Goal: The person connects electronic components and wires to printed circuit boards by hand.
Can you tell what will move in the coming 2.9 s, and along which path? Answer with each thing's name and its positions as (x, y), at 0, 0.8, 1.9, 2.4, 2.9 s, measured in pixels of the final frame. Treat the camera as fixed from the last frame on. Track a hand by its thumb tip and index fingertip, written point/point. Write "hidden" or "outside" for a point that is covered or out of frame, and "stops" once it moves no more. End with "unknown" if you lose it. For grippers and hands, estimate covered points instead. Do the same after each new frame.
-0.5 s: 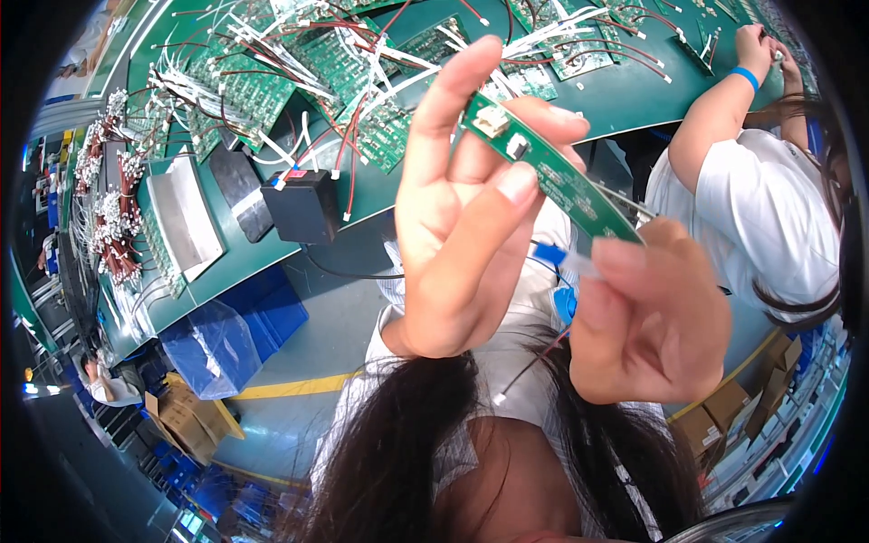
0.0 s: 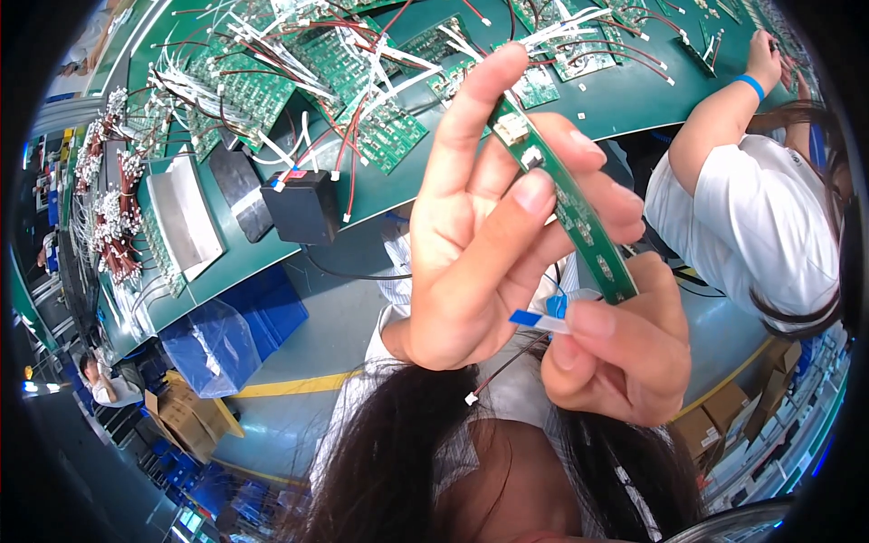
narrow green circuit board: (565, 200) (555, 197) (560, 142) (557, 163) (542, 142)
white ribbon cable with blue tip: (543, 322) (537, 321) (649, 290) (625, 238) (576, 164)
metal tweezers: hidden hidden (634, 228) (631, 214) (627, 162)
red and black wire with white plug: (500, 371) (502, 364) (546, 329) stops
left hand: (552, 189)/(476, 57) (558, 194)/(462, 46) (580, 159)/(538, 58) (550, 144)/(540, 58) (505, 144)/(494, 60)
right hand: (555, 327)/(576, 305) (544, 324)/(568, 293) (621, 297)/(653, 281) (610, 248)/(646, 237) (608, 201)/(625, 162)

